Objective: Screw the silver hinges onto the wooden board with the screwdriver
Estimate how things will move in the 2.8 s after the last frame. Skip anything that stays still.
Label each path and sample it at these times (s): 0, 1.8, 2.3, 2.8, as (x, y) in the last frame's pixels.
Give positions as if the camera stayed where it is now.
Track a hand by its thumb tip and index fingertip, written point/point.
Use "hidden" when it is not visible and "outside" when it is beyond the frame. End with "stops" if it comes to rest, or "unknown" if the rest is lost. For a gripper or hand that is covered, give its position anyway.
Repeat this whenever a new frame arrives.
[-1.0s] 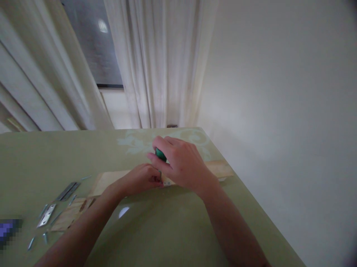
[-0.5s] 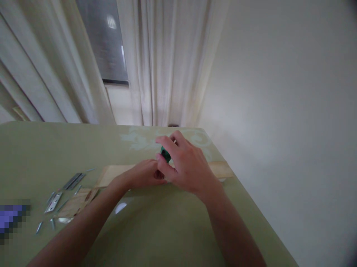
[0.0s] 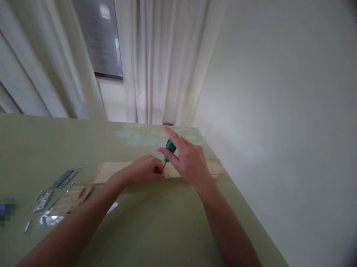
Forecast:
green-handled screwdriver: (168, 154) (180, 152) (176, 154) (175, 158)
right hand: (165, 148)/(162, 131) (175, 141)/(174, 134) (171, 146)/(170, 140) (167, 149)/(174, 149)

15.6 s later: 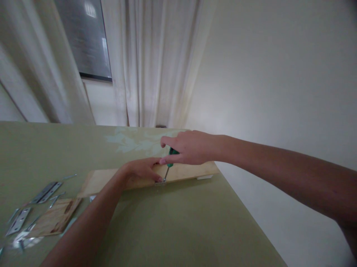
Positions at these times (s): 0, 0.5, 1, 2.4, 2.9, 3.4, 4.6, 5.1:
green-handled screwdriver: (171, 161) (170, 161) (168, 161) (155, 230) (152, 234) (156, 233) (172, 162) (168, 165)
left hand: (161, 179)/(167, 164) (161, 181)/(164, 181) (162, 180)/(167, 182) (159, 178)/(162, 178) unknown
right hand: (163, 161)/(166, 150) (165, 158)/(160, 150) (172, 158)/(159, 156) (166, 198)/(161, 190) (165, 199)/(161, 188) (168, 199)/(162, 190) (169, 146)/(178, 155) (163, 150)/(172, 157)

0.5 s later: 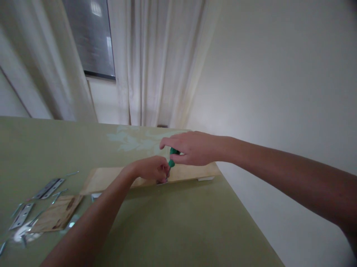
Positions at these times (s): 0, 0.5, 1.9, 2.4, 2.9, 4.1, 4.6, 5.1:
green-handled screwdriver: (172, 161) (171, 161) (156, 230) (153, 234) (156, 233) (174, 162) (171, 165) (173, 166)
right hand: (168, 158)/(163, 150) (175, 158)/(162, 155) (167, 198)/(162, 190) (166, 199)/(162, 188) (169, 199)/(163, 189) (172, 146)/(181, 155) (166, 150)/(174, 157) (169, 150)/(177, 158)

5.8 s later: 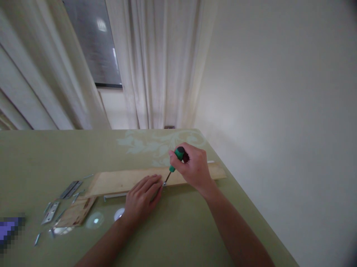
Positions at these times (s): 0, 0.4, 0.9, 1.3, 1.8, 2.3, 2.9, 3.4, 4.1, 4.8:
green-handled screwdriver: (173, 165) (172, 165) (168, 164) (165, 167) (170, 166) stops
right hand: (170, 151)/(179, 160) (169, 151)/(177, 158) (168, 158)/(164, 149) (164, 164)/(160, 153) (169, 158)/(165, 149) (164, 160)/(163, 145) (166, 161)/(159, 142) (166, 159)/(163, 145) (168, 161)/(164, 147) (166, 161)/(159, 146)

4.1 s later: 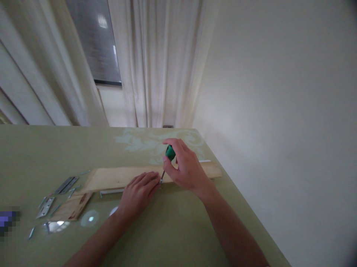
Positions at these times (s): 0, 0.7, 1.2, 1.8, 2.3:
green-handled screwdriver: (167, 162) (165, 162) (168, 159) (168, 158) (173, 156)
left hand: (158, 184)/(162, 179) (153, 183)/(157, 182) (160, 170)/(158, 172) (161, 178)/(160, 181) (160, 177)/(159, 179)
right hand: (165, 158)/(162, 144) (164, 157)/(157, 143) (162, 158)/(158, 140) (165, 158)/(159, 143) (170, 155)/(167, 137)

